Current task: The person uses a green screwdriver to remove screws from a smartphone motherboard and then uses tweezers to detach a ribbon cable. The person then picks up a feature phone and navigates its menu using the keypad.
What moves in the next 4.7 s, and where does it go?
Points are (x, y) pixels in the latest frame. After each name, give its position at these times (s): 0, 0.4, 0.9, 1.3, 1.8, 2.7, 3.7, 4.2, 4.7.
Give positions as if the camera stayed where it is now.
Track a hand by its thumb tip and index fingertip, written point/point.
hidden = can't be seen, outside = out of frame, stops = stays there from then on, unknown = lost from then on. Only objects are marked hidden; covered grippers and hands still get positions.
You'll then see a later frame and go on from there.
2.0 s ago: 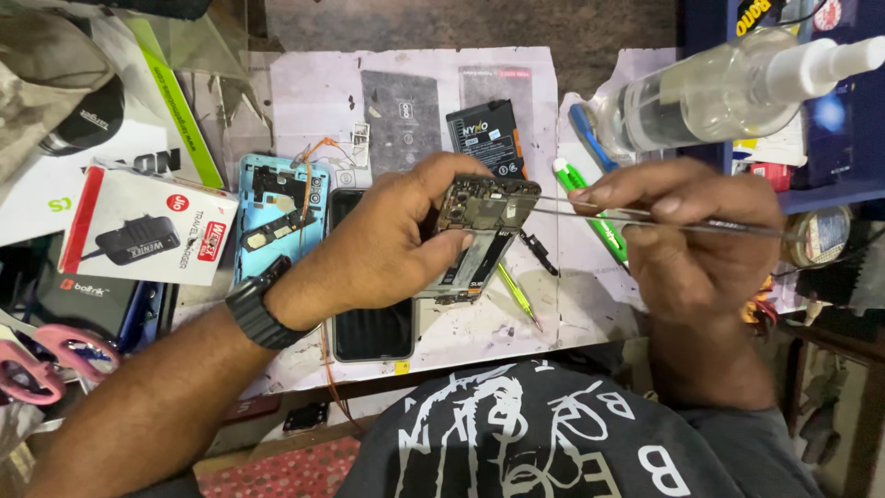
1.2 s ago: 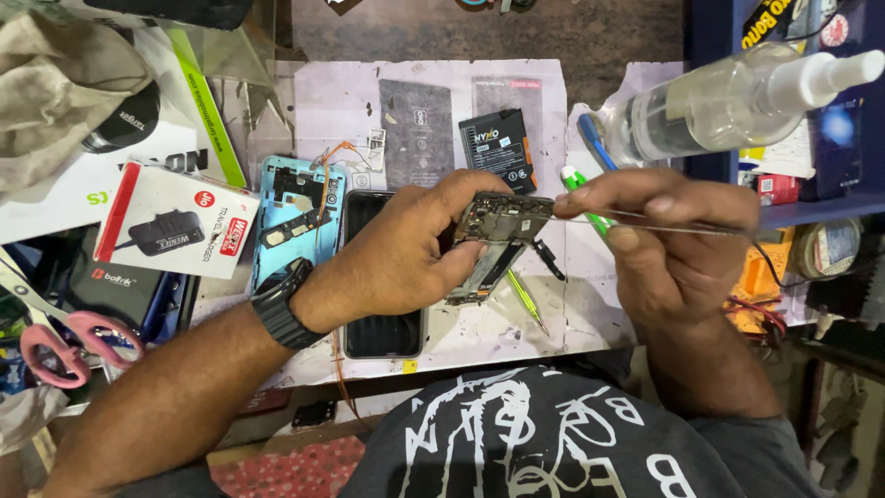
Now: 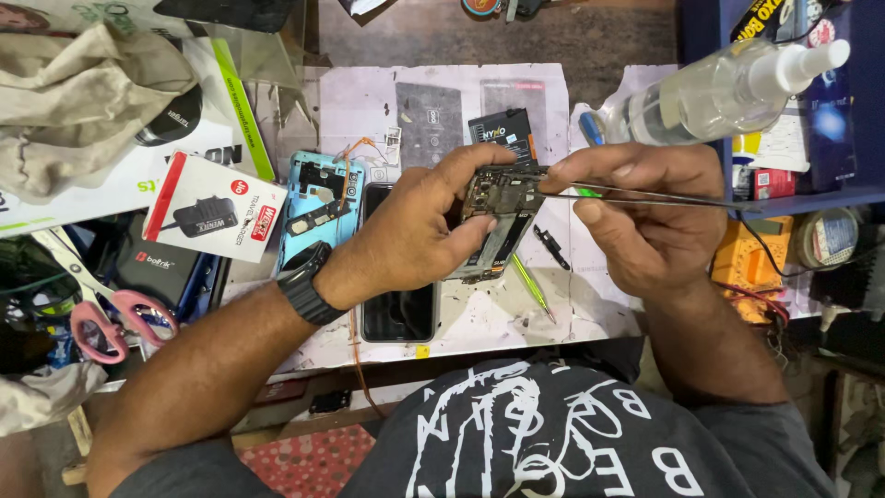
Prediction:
opened smartphone with exposed motherboard: (494, 225) (495, 229) (500, 234) (505, 242) (503, 240) (509, 238) (514, 228) stops
metal tweezers: (644, 198) (640, 194) (641, 126) (594, 109) (584, 114) (685, 119) (673, 220) (667, 208) (668, 204)
left hand: (489, 222)/(511, 154) (487, 227)/(507, 156) (497, 234)/(511, 152) (500, 235)/(516, 170) (496, 231)/(509, 166) (499, 235)/(514, 178) (496, 240)/(517, 182) (498, 238)/(520, 178) (502, 240)/(522, 173)
right hand: (587, 201)/(633, 169) (586, 197)/(625, 164) (601, 154)/(613, 117) (596, 118)/(587, 106) (588, 114)/(581, 113) (686, 131)/(685, 99) (625, 216)/(653, 190) (623, 209)/(642, 182) (622, 206)/(643, 179)

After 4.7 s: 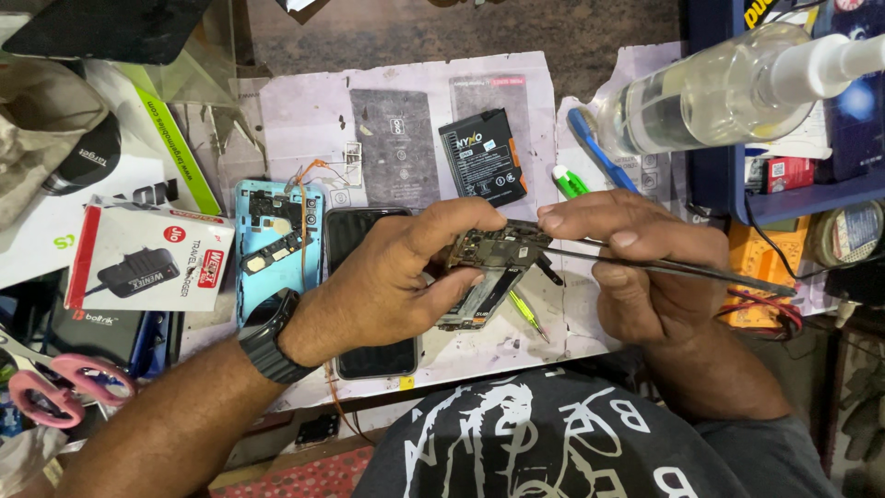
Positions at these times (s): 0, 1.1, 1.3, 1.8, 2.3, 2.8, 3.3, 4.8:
opened smartphone with exposed motherboard: (489, 274) (490, 275) (486, 275) (477, 274) (470, 276) (465, 277) (464, 279) (453, 272)
metal tweezers: (664, 267) (735, 216) (595, 209) (549, 210) (539, 199) (541, 189) (539, 188) hidden
left hand: (479, 282)/(496, 214) (475, 279)/(485, 209) (475, 279)/(482, 199) (472, 283)/(479, 182) (465, 259)/(471, 184) (465, 257)/(474, 204) (472, 252)/(471, 234) (429, 233)/(403, 268)
right hand: (611, 266)/(633, 236) (693, 223)/(683, 192) (549, 237)/(551, 201) (517, 237)/(512, 225) (514, 240)/(500, 219) (501, 229)/(500, 223) (499, 230)/(497, 225) (627, 249)/(618, 255)

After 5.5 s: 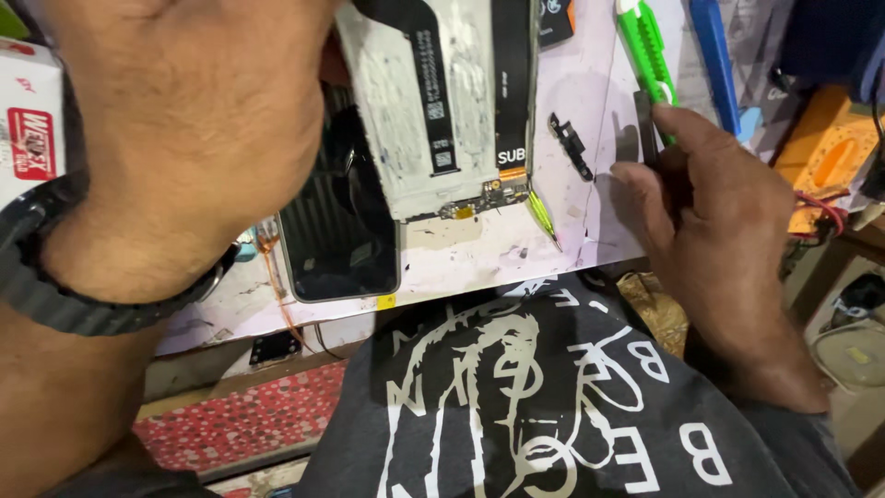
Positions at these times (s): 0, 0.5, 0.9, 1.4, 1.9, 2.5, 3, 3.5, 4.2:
opened smartphone with exposed motherboard: (445, 62) (441, 52) (461, 60) (462, 35) (463, 37) (452, 79) (498, 150) (500, 150) (508, 147)
metal tweezers: (647, 145) (625, 144) stops
green precision screwdriver: (541, 214) (541, 214) (536, 203) (650, 131) (615, 153) (736, 197) (798, 146) (754, 140) (751, 143)
left hand: outside/(305, 27) (300, 12)/(320, 18) (283, 15)/(305, 5) (297, 36)/(310, 36) (301, 28)/(310, 36) (401, 1)/(417, 7) (538, 151)/(541, 101) (531, 138)/(527, 130) (532, 140)/(529, 116)
right hand: (620, 166)/(663, 121) (611, 156)/(633, 119) (519, 212)/(530, 142) (614, 145)/(729, 76) (584, 169)/(697, 98) (679, 179)/(822, 108) (750, 137)/outside (705, 128)/outside (687, 121)/outside

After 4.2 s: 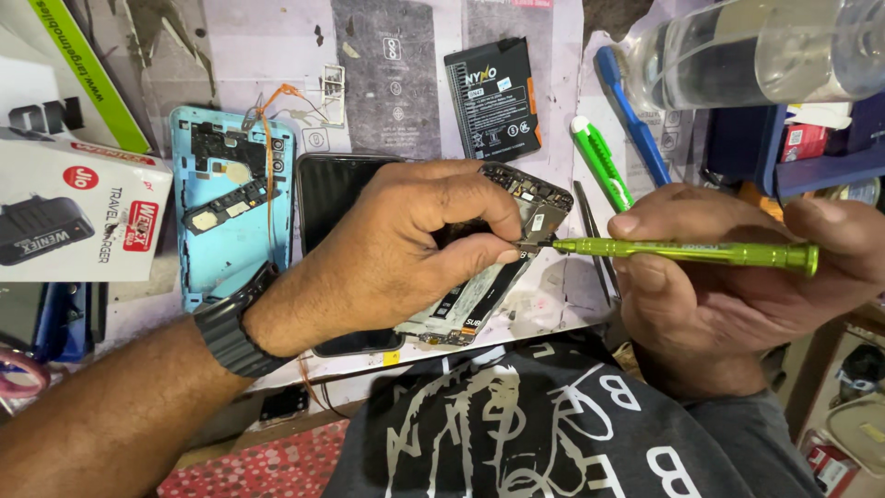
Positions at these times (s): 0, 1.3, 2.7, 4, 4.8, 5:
green precision screwdriver: (678, 252) (641, 273) (681, 233) (635, 226) (602, 220) (590, 227)
left hand: (510, 253)/(507, 236) (499, 240)/(486, 238) (487, 231)/(479, 169) (488, 228)/(493, 143) (490, 219)/(493, 151) (489, 218)/(496, 153)
right hand: (630, 231)/(773, 164) (693, 274)/(599, 227) (656, 238)/(851, 212) (600, 218)/(750, 199) (595, 225)/(684, 195) (576, 243)/(666, 225)

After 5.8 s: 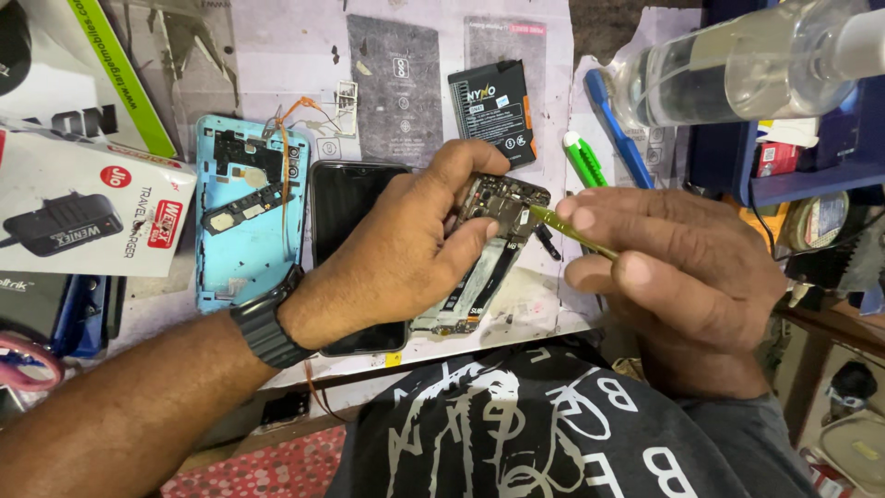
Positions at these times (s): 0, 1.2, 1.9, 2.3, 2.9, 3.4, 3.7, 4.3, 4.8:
opened smartphone with exposed motherboard: (487, 255) (482, 250) (483, 247) (481, 238) (480, 241) (476, 229) (477, 239) stops
green precision screwdriver: (578, 234) (582, 221) (595, 219) (589, 210) (578, 194) (569, 181) (612, 203) (605, 218) (594, 229)
left hand: (495, 224)/(501, 162) (494, 223)/(506, 162) (498, 214)/(512, 154) (493, 207)/(505, 146) (493, 207)/(501, 148) (488, 194)/(497, 129) (485, 206)/(493, 146) stops
right hand: (573, 268)/(610, 251) (592, 246)/(641, 229) (626, 252)/(654, 219) (585, 228)/(647, 216) (592, 211)/(647, 205) (596, 206)/(665, 197) (604, 221)/(677, 197) (620, 250)/(656, 224) (606, 245)/(653, 225)

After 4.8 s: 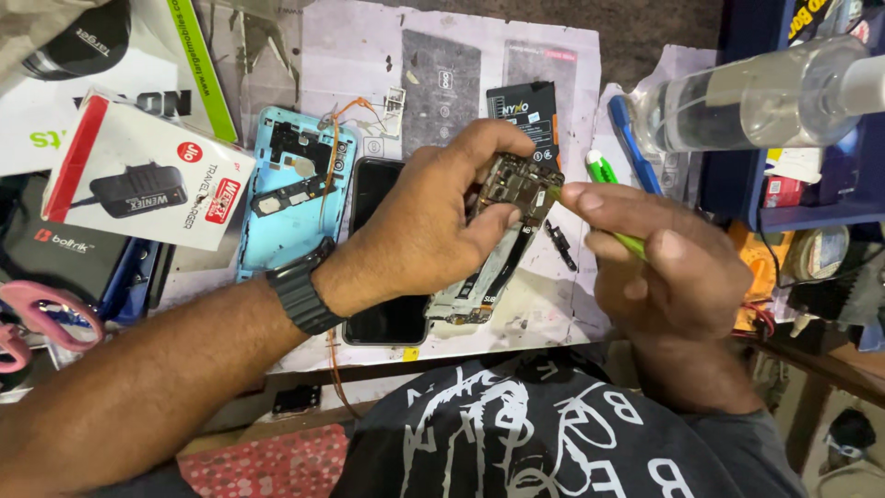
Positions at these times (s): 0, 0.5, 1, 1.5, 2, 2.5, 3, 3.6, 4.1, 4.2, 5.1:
opened smartphone with exposed motherboard: (498, 239) (504, 198) (515, 187) (507, 191) (516, 214) (514, 245) (513, 246) (515, 245) (523, 233) (524, 232) (554, 238)
green precision screwdriver: (611, 232) (768, 294) (680, 241) (652, 200) (652, 200) hidden hidden hidden hidden hidden hidden
small black plastic phone bracket: (561, 246) (561, 246) (561, 246) (561, 246) (565, 235) (557, 192) (530, 192) (522, 186) (551, 185) (551, 185) (562, 225)
left hand: (514, 211)/(527, 148) (511, 169)/(512, 102) (519, 156)/(499, 105) (509, 158)/(505, 117) (499, 196)/(523, 149) (508, 225)/(536, 195) (513, 225)/(536, 196) (523, 197)/(530, 197) (525, 187)/(541, 187) (525, 188)/(541, 187) (548, 238)/(566, 205)
right hand: (625, 243)/(672, 219) (712, 323)/(771, 313) (681, 262)/(707, 274) (591, 271)/(612, 245) (567, 256)/(566, 226) (567, 203)/(569, 183) (560, 202)/(551, 183) (552, 206)/(550, 181) (562, 208)/(568, 171) (562, 208)/(567, 172) (577, 241)/(597, 212)

